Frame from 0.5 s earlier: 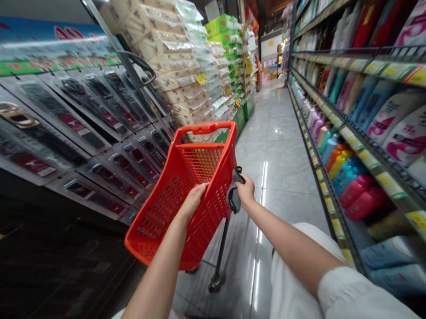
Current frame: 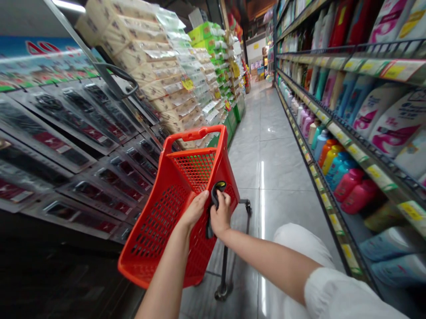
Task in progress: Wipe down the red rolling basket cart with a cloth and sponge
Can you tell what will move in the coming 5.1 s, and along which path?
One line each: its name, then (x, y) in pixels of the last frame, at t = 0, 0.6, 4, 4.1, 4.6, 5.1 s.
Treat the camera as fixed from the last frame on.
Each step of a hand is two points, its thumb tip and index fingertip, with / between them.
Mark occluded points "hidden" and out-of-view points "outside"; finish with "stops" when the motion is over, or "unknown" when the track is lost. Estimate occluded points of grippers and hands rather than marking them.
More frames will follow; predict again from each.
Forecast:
red rolling basket cart: (183, 204) (181, 215) (181, 209) stops
yellow and gray cleaning cloth: (214, 204) (234, 164) (216, 231) (216, 213) (209, 234) (209, 225)
left hand: (211, 192)/(217, 193) (217, 196)/(225, 199) (204, 189)/(213, 190) stops
right hand: (216, 206)/(217, 191) (231, 172)/(233, 162) (217, 219)/(215, 213) (216, 208)/(214, 200) (213, 224)/(211, 212) (213, 213)/(213, 202)

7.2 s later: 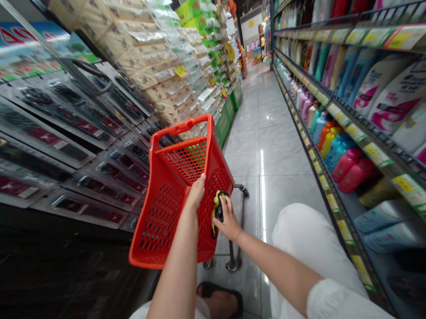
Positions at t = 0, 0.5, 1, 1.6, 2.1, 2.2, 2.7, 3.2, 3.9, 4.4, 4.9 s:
red rolling basket cart: (183, 192) (184, 191) (184, 192) (184, 196) (186, 195) (186, 195) (184, 191) (183, 190) (173, 197) (177, 194) (180, 191)
yellow and gray cleaning cloth: (218, 210) (219, 188) (220, 207) (228, 192) (234, 192) (232, 196) (216, 221) (219, 213) (201, 174) (198, 212) (196, 228)
left hand: (206, 172)/(214, 176) (207, 173)/(216, 177) (207, 173)/(215, 177) (209, 177)/(217, 180) (210, 178)/(217, 182) (210, 177)/(217, 182) (203, 173)/(213, 178) (202, 173)/(213, 179) (185, 203)/(205, 199) unknown
right hand: (214, 220)/(219, 198) (215, 190)/(223, 179) (220, 217)/(220, 199) (227, 197)/(227, 183) (232, 195)/(233, 185) (230, 201)/(232, 190) (213, 225)/(217, 210) (218, 216)/(219, 200) (208, 183)/(193, 181) (210, 222)/(190, 216) (207, 237)/(187, 233)

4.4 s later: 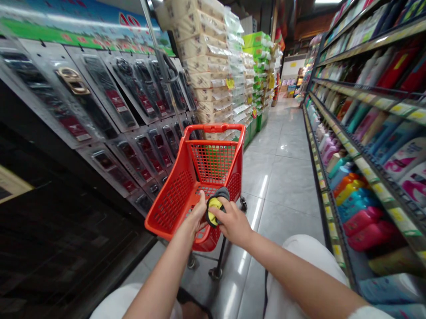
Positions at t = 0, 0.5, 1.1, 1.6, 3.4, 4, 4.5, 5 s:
red rolling basket cart: (202, 183) (203, 182) (206, 181) (207, 181) (212, 176) stops
yellow and gray cleaning cloth: (216, 207) (211, 222) (234, 184) (226, 224) (241, 189) (237, 189) (233, 191) (235, 198)
right hand: (224, 221)/(209, 208) (219, 234)/(203, 222) (233, 187)/(231, 173) (229, 229)/(219, 215) (240, 192)/(238, 181) (237, 193)/(235, 181) (233, 200)/(233, 185) (236, 213)/(228, 199)

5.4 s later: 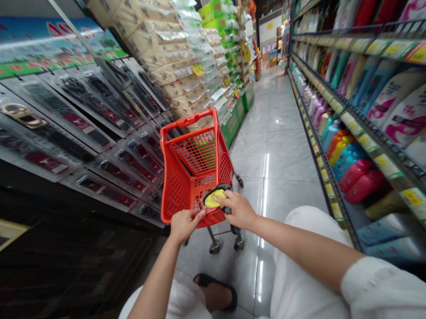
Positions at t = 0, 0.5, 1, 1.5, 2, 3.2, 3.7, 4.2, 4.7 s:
red rolling basket cart: (195, 170) (196, 170) (197, 169) (196, 169) (197, 167) (203, 163) (200, 163) (195, 164) (188, 174)
yellow and gray cleaning cloth: (218, 198) (223, 182) (231, 184) (226, 194) (229, 191) (247, 190) (245, 184) (231, 184) (226, 193)
left hand: (204, 211)/(200, 219) (204, 211)/(200, 220) (205, 210)/(198, 223) (205, 209)/(199, 221) (211, 203)/(205, 214) (235, 183)/(229, 195) (234, 182)/(229, 196) (206, 192)/(207, 201) (209, 201)/(211, 211)
right hand: (224, 211)/(212, 198) (224, 187)/(218, 175) (230, 195)/(226, 181) (226, 199)/(223, 185) (230, 198)/(228, 186) (245, 191)/(243, 182) (244, 188)/(243, 177) (239, 199)/(228, 181) (233, 205)/(222, 192)

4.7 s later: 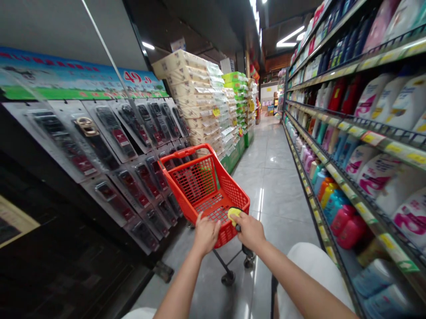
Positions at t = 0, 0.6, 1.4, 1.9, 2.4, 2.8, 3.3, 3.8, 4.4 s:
red rolling basket cart: (205, 193) (207, 196) (204, 193) (202, 195) (200, 195) (199, 194) (198, 196) stops
yellow and gray cleaning cloth: (235, 216) (246, 208) (258, 200) (257, 207) (251, 217) (255, 196) (253, 206) (251, 212) (256, 211)
left hand: (221, 220)/(220, 232) (234, 225)/(234, 229) (233, 225)/(224, 231) (233, 223)/(224, 228) (234, 221)/(226, 226) stops

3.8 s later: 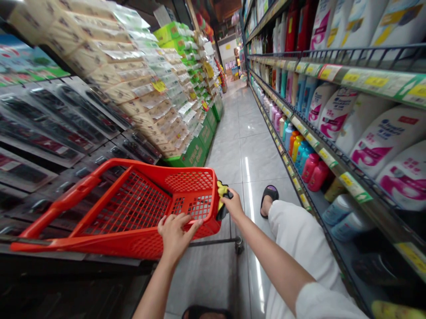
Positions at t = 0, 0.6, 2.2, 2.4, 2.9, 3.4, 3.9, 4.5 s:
yellow and gray cleaning cloth: (222, 197) (226, 194) (224, 198) (222, 191) (221, 197) (222, 208) (220, 207) (213, 189)
left hand: (198, 219)/(194, 226) (199, 220)/(194, 227) (194, 221)/(191, 228) (194, 223)/(191, 229) (197, 214)/(193, 221) (200, 210)/(194, 216) (198, 198)/(198, 206) (196, 200)/(198, 211)
right hand: (222, 199)/(221, 188) (227, 196)/(227, 188) (219, 186)/(218, 186) (219, 181)/(217, 181) (221, 194)/(220, 194) (220, 200)/(221, 199) (221, 201)/(223, 197) (213, 192)/(208, 185)

